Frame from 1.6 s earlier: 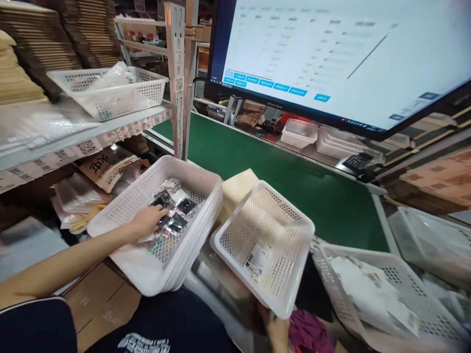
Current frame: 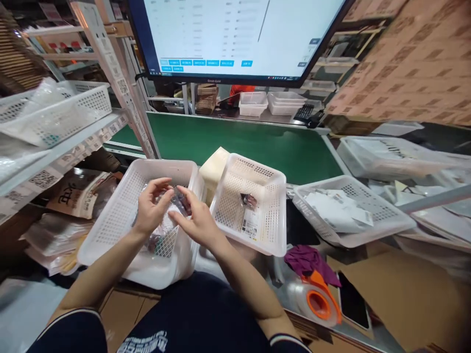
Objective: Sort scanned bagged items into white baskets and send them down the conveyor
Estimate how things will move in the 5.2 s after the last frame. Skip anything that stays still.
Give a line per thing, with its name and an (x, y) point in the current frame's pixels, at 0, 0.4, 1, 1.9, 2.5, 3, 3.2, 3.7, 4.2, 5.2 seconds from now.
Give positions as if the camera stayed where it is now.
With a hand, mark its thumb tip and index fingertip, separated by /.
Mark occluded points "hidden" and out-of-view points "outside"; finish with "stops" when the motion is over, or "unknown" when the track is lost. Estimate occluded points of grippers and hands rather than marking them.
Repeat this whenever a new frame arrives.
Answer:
clear bag with black item: (175, 202) (206, 208) (253, 221) stops
small bag with black square item: hidden hidden hidden (171, 203) (210, 196) (241, 190) (251, 189) stops
clear bag of black pieces: hidden hidden (170, 209) (152, 194) (158, 199) (153, 204) (179, 202) (266, 208) stops
clear bag with dark item: hidden hidden hidden hidden hidden hidden hidden (155, 226) (155, 226) (143, 231)
left hand: (173, 189)/(168, 180) (156, 183)/(151, 177) (173, 201)/(166, 174) (158, 199)/(149, 192) (166, 203)/(157, 199) (158, 187)/(151, 183) (185, 189)/(181, 176) (175, 203)/(169, 195) (150, 189)/(145, 185) (128, 233)/(131, 225)
right hand: (169, 215)/(175, 188) (204, 198)/(214, 180) (244, 192)/(288, 176) (174, 210)/(178, 183) (205, 195)/(221, 166) (221, 194)/(247, 159) (192, 203)/(197, 175) (275, 193)/(306, 175) (244, 194)/(261, 172) unknown

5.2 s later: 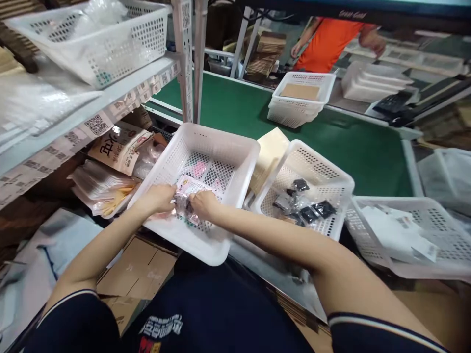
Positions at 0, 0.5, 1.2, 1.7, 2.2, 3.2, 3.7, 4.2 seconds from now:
clear bag with dark item: (183, 203) (169, 166) (204, 189) (321, 205) hidden hidden hidden hidden
small bag with pink item: hidden (172, 206) (172, 206) (171, 207) (383, 205) (329, 215) (305, 212) (305, 212)
flat brown cardboard box: (439, 321) (439, 321) (439, 321) (439, 321) (439, 321) (439, 321) (439, 321) outside
left hand: (171, 202)/(171, 194) (166, 170)/(160, 165) (209, 176)/(208, 169) (167, 206)/(168, 204) (366, 227)/(357, 188) unknown

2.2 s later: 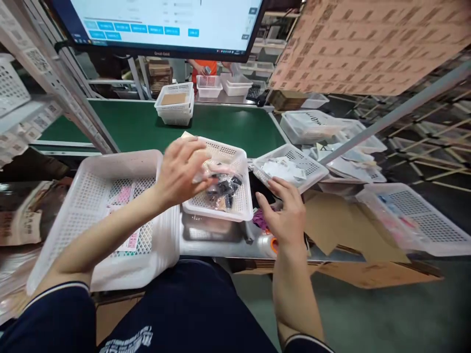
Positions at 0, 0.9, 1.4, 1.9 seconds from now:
small bag with pink item: (209, 171) (235, 183) (224, 188) (224, 188)
flat brown cardboard box: (346, 226) (346, 226) (346, 226) (368, 225)
right hand: (259, 193)/(265, 182) (237, 187)/(243, 177) (297, 207)/(299, 196) (347, 231)/(344, 224)

